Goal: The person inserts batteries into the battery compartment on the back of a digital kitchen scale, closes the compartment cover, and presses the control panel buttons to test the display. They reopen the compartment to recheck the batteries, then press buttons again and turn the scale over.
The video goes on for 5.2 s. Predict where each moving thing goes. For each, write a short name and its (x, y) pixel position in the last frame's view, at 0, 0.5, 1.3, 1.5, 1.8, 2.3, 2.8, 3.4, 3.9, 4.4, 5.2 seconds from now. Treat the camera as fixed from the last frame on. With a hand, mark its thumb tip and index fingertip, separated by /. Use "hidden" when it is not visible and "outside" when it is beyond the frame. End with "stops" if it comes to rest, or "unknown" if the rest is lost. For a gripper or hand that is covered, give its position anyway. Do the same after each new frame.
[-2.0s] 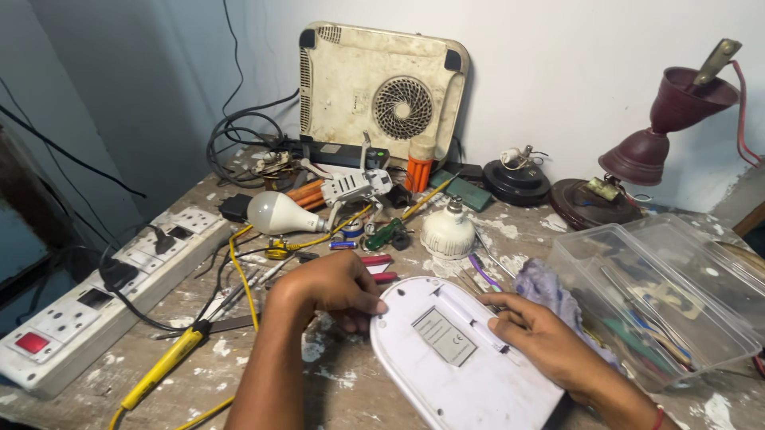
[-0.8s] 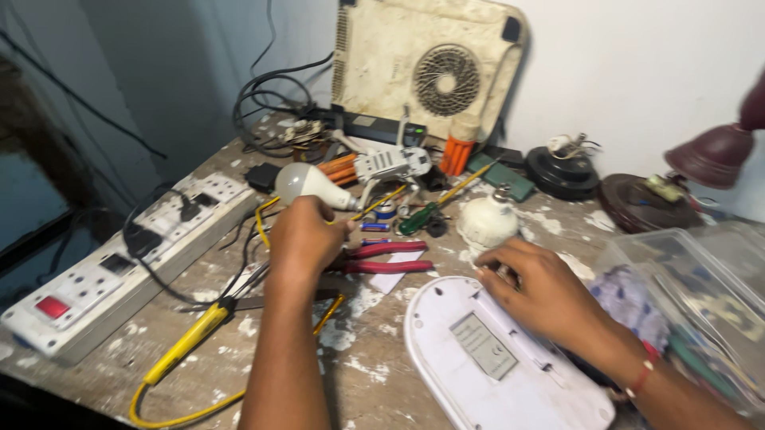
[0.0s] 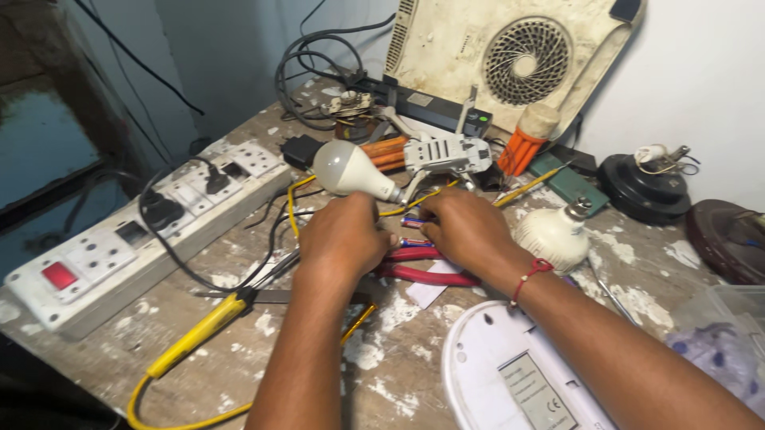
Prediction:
white digital kitchen scale: (526, 380) (526, 380) (526, 380) (526, 380) (526, 380) (526, 380) (538, 395) (541, 400) (540, 400) (540, 401) (545, 395)
blue and red AA battery: (412, 221) (461, 214) (621, 315) (622, 329) (622, 324) (617, 332) (606, 398) (617, 409) (619, 415) (605, 386) (572, 368)
left hand: (394, 242)/(368, 225) (447, 226)/(429, 206) (604, 334)/(587, 321) (613, 339)/(602, 329) (612, 335)/(601, 325) (592, 326)/(573, 314) (526, 309)/(507, 286) (547, 339)/(510, 297) (553, 359)/(503, 301) (552, 362)/(501, 303) (525, 346)/(501, 301)
right hand: (425, 230)/(427, 218) (469, 230)/(479, 211) (639, 302)/(600, 302) (630, 307)/(590, 316) (638, 303)/(599, 304) (637, 311)/(620, 305) (599, 380)/(586, 355) (602, 386)/(595, 371) (611, 400)/(596, 376) (607, 410)/(595, 370) (567, 347)/(547, 322)

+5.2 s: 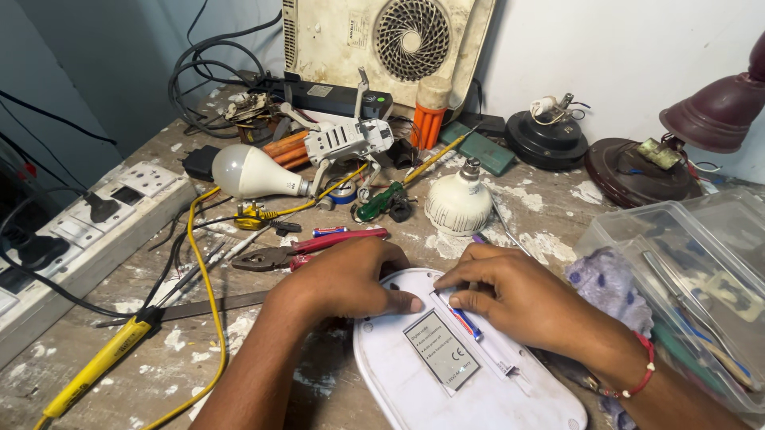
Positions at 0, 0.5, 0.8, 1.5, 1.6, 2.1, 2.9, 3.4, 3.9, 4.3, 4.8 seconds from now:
blue and red AA battery: (466, 322) (468, 323) (484, 343) (488, 350) (488, 349) (480, 345) stops
blue and red AA battery: (330, 232) (330, 232) (330, 232) (330, 232) (330, 232) (330, 232) (321, 231) (319, 233) (378, 189) (475, 248) (474, 242)
purple dotted cloth: (610, 290) (610, 290) (610, 290) (610, 290) (610, 290) (610, 290) (610, 290) (610, 290) (610, 290) (598, 341) (598, 306)
left hand: (415, 312)/(402, 277) (422, 314)/(405, 273) (416, 314)/(402, 278) (434, 322)/(401, 275) (433, 323)/(402, 276) (301, 232)/(294, 229) (273, 244)/(263, 232) (281, 244)/(273, 233) (388, 210)/(383, 184) (478, 264)/(479, 246) (466, 247)/(464, 221)
right hand: (458, 305)/(443, 287) (466, 313)/(454, 301) (479, 325)/(463, 315) (501, 345)/(466, 324) (498, 344)/(471, 327) (429, 295)/(417, 277) (329, 226)/(330, 221) (333, 236)/(336, 229) (391, 200)/(394, 205) (579, 256)/(594, 251) (627, 230)/(651, 229)

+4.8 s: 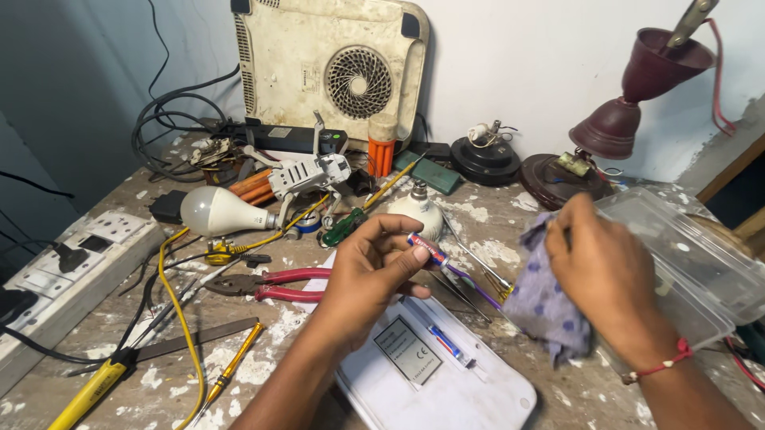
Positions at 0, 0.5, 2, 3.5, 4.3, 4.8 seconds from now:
blue and red AA battery: (428, 248) (433, 251) (423, 248) (449, 268) (410, 247) (432, 240)
purple dotted cloth: (544, 296) (453, 324) (475, 278) (505, 327) (539, 310) (558, 324)
left hand: (421, 252)/(419, 231) (422, 247)/(427, 240) (436, 257)/(428, 239) (454, 282)/(450, 259) (396, 235)/(393, 236) (418, 257)/(408, 262)
right hand: (551, 226)/(569, 224) (452, 274)/(452, 242) (519, 200)/(503, 208) (465, 247)/(462, 248) (483, 235)/(491, 225) (456, 239)/(445, 232)

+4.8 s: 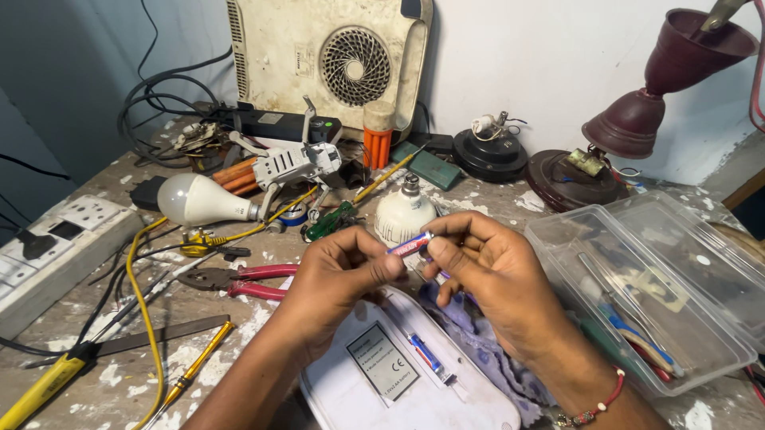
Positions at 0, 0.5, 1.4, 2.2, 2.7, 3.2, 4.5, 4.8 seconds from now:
white digital kitchen scale: (404, 364) (394, 367) (392, 365) (392, 363) (392, 365) (393, 366) (332, 276) (343, 238)
blue and red AA battery: (410, 245) (409, 277) (393, 317) (405, 330) (400, 326) (402, 323) (402, 323) hidden
left hand: (394, 263)/(385, 267) (370, 291)/(353, 270) (368, 352)/(347, 292) (373, 340)/(346, 295) (374, 340)/(345, 293) (376, 339)/(351, 288) (241, 232)/(219, 162) (187, 188)/(234, 129)
right hand: (436, 246)/(425, 236) (410, 267)/(405, 253) (385, 309)/(381, 293) (419, 322)/(390, 313) (430, 316)/(392, 307) (412, 306)/(415, 294) (438, 288)/(378, 313) (435, 272)/(401, 262)

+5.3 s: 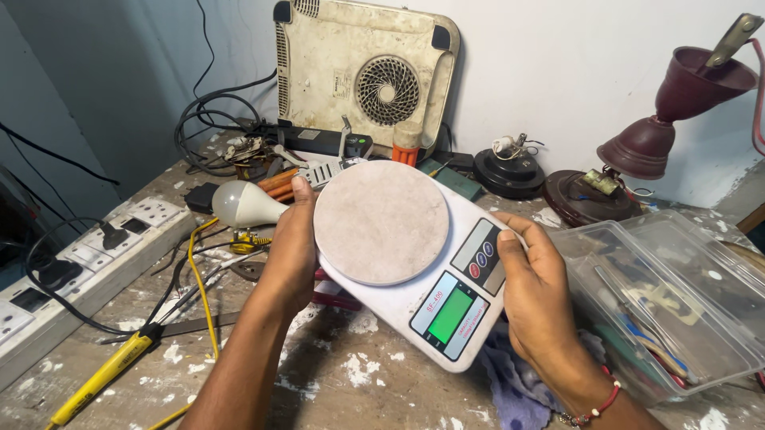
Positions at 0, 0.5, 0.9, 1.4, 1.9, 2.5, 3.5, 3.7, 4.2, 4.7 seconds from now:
white digital kitchen scale: (409, 260) (407, 255) (398, 256) stops
left hand: (297, 181)/(345, 196) (285, 176)/(331, 195) (292, 177)/(329, 194) (278, 178)/(328, 189) stops
right hand: (504, 232)/(487, 220) (493, 239)/(486, 224) (470, 248)/(473, 228) (439, 284)/(456, 239) (438, 289)/(452, 245) stops

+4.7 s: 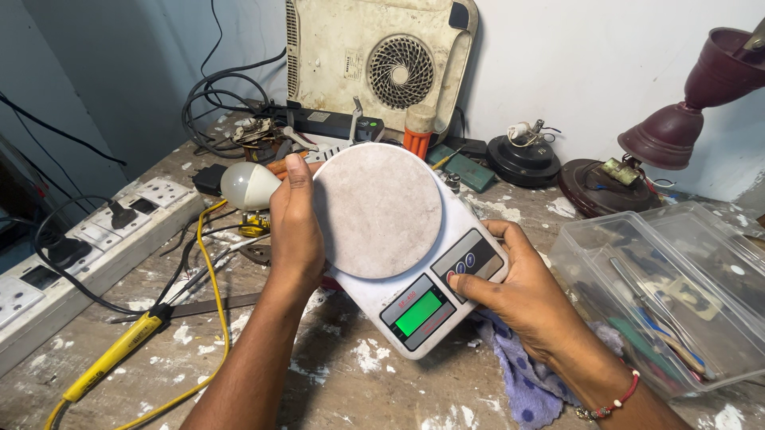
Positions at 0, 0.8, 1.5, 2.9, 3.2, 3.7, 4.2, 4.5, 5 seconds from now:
white digital kitchen scale: (405, 245) (405, 245) (404, 254) (402, 251) (404, 251) (408, 251) (410, 265) (411, 275) (412, 287)
left hand: (289, 157)/(335, 169) (288, 158)/(337, 170) (289, 159)/(339, 177) (286, 159)/(336, 177) (290, 159)/(337, 171) (296, 158)/(339, 174) (333, 163)/(349, 179) (340, 169)/(353, 188) (347, 176)/(360, 201)
right hand: (452, 276)/(468, 233) (453, 278)/(469, 233) (451, 283)/(463, 241) (448, 285)/(465, 239) (458, 280)/(473, 241) (462, 277)/(475, 244) (463, 274)/(462, 266) (478, 257)/(466, 273) (473, 265)/(464, 286)

